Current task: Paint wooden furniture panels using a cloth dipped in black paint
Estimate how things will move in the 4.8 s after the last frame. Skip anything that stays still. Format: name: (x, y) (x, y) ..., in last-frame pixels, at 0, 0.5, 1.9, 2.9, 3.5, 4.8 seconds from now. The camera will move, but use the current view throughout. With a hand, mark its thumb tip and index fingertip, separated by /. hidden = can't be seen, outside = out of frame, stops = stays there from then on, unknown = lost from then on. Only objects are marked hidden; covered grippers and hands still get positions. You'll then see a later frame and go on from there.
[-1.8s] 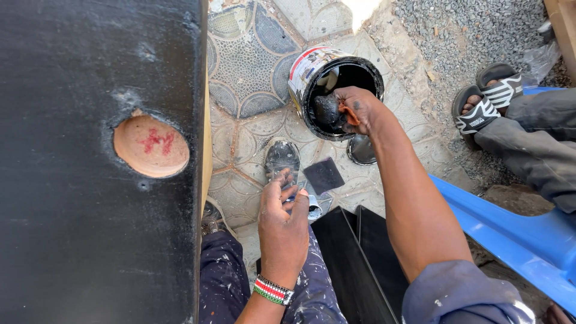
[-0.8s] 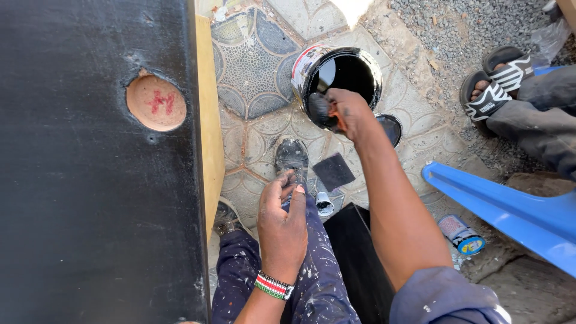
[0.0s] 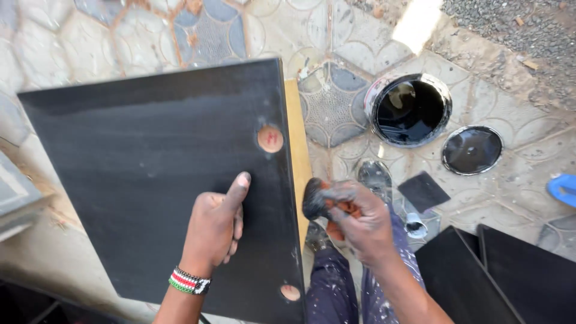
paint-soaked orange cloth pad: (320, 201) (318, 17) (308, 221) (325, 294) (314, 303) (307, 253)
black panel with two hinge holes: (176, 184) (188, 173) (191, 169) (184, 195) (227, 214) (221, 229)
left hand: (243, 175)/(233, 234) (240, 169)/(231, 224) (241, 166)/(235, 224) (262, 157)/(249, 206) (271, 168)/(249, 215) (251, 160)/(241, 195)
right hand: (328, 213)/(325, 196) (327, 3)/outside (313, 221)/(312, 220) (327, 301)/(326, 286) (318, 304)/(330, 313) (316, 250)/(321, 257)

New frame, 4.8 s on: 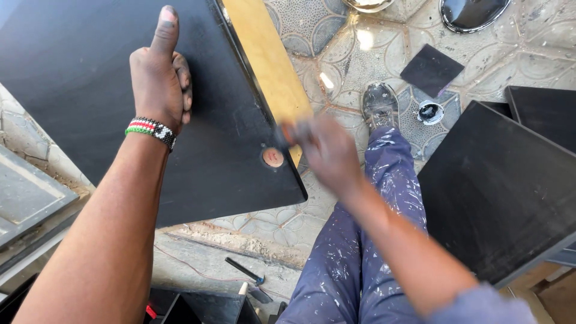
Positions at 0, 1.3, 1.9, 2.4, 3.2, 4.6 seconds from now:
paint-soaked orange cloth pad: (284, 137) outside outside outside (330, 195) hidden
black panel with two hinge holes: (144, 95) (112, 81) (112, 70) (114, 63) (137, 88) (86, 80)
left hand: (161, 18)/(183, 82) (192, 40)/(191, 112) (190, 37)/(192, 105) (190, 37)/(191, 99) (165, 24)/(193, 97) (175, 31)/(188, 111)
right hand: (292, 132)/(300, 138) outside outside outside (333, 189)/(321, 185) unknown

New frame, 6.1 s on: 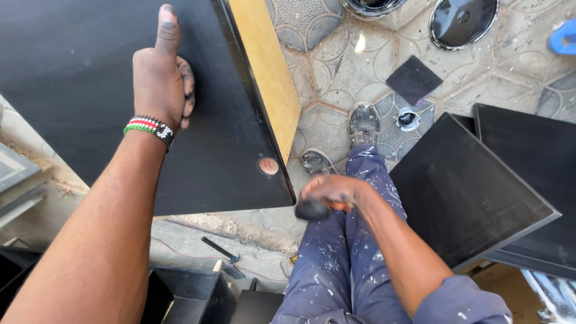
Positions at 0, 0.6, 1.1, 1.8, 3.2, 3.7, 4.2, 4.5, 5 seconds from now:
paint-soaked orange cloth pad: (315, 209) (319, 195) (313, 185) (283, 70) (344, 207) (294, 231) (299, 200) (311, 194) (299, 103)
black panel with two hinge holes: (131, 90) (143, 121) (150, 110) (135, 88) (160, 119) (168, 129) (166, 119) (161, 107) (161, 127)
left hand: (159, 20)/(187, 89) (171, 45)/(189, 83) (225, 52)/(210, 118) (238, 76)/(223, 139) (273, 178)/(287, 207) (248, 186)/(268, 188) (251, 179)/(274, 181) (213, 181)/(213, 175) (311, 170)/(309, 169)
right hand: (306, 196)/(299, 197) (316, 180)/(309, 179) (308, 173)/(296, 170) (261, 47)/(255, 49) (341, 177)/(326, 188) (292, 210)/(288, 185) (307, 180)/(309, 180) (313, 182)/(318, 165) (270, 89)/(297, 18)

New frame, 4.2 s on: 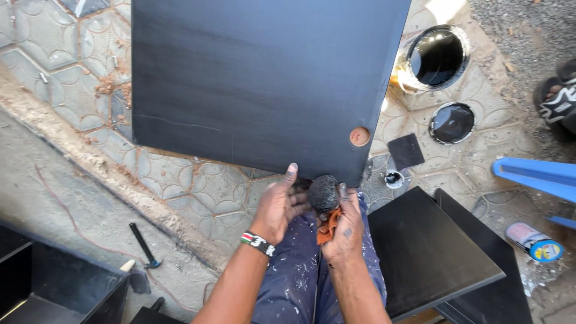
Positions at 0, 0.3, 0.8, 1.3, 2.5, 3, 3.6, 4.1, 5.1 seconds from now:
paint-soaked orange cloth pad: (325, 200) (344, 197) (404, 116) (401, 85) (418, 84) (412, 95) (415, 97) (405, 96) (384, 45)
black panel with two hinge holes: (261, 72) (265, 61) (273, 75) (262, 39) (342, 47) (342, 47) (342, 47) (342, 47) outside
left hand: (287, 164)/(298, 177) (245, 150)/(245, 146) (350, 178)/(346, 177) (368, 107)/(382, 101) (426, 126)/(403, 119) (416, 120)/(408, 118) (414, 113)/(404, 111) (433, 114)/(422, 104) outside/(326, 53)
right hand: (342, 185)/(342, 186) (356, 187)/(358, 176) (414, 92)/(421, 64) (410, 51)/(414, 23) (423, 84)/(422, 86) (421, 87)/(418, 94) (417, 91)/(414, 90) (408, 86)/(403, 94) (396, 39)/(388, 44)

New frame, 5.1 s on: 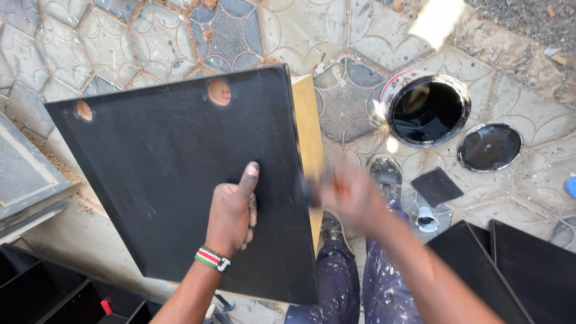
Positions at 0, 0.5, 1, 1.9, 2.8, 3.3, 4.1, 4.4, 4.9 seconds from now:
paint-soaked orange cloth pad: (311, 191) (306, 38) (331, 255) (336, 282) (337, 287) (302, 46) (349, 322) (340, 273) (325, 211)
black panel with two hinge holes: (200, 180) (204, 188) (200, 180) (209, 187) (220, 193) (182, 190) (218, 194) (231, 193) (220, 179)
left hand: (252, 166)/(251, 224) (252, 170)/(248, 226) (276, 173)/(257, 224) (276, 174)/(258, 222) (268, 158)/(262, 209) (250, 165)/(256, 225) (260, 160)/(260, 206) (264, 162)/(260, 206) (264, 148)/(262, 206)
right hand: (321, 183)/(318, 185) (304, 41)/(304, 33) (334, 257)/(333, 253) (334, 284)/(333, 277) (340, 287)/(339, 283) (300, 56)/(303, 55) (345, 323)/(344, 316) (351, 278)/(335, 258) (320, 194)/(313, 192)

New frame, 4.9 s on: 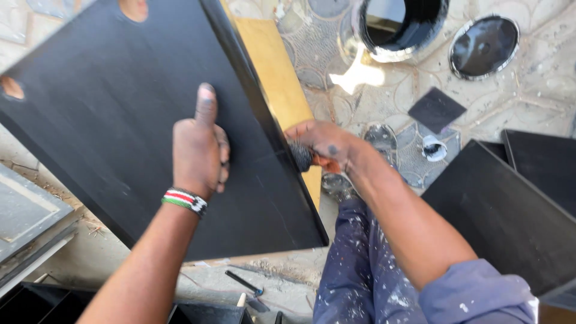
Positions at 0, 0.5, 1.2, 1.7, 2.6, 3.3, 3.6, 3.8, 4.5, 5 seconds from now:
paint-soaked orange cloth pad: (304, 157) (278, 93) outside (309, 165) (311, 175) outside (269, 115) outside (301, 62) (260, 46)
black panel with two hinge holes: (167, 135) (140, 119) (162, 121) (162, 121) (145, 123) (117, 126) (120, 128) (129, 138) (124, 136) (140, 121)
left hand: (201, 86)/(223, 155) (198, 83)/(208, 145) (205, 85)/(215, 147) (198, 82)/(218, 150) (196, 84)/(219, 153) (190, 81)/(203, 145) (185, 81)/(202, 142) (188, 84)/(211, 141) (191, 78)/(212, 139) (193, 77)/(212, 136)
right hand: (295, 139)/(287, 141) outside outside (304, 154)/(295, 159) (301, 162)/(294, 166) outside (265, 108)/(267, 108) outside (299, 57)/(311, 64) (247, 48)/(234, 47)

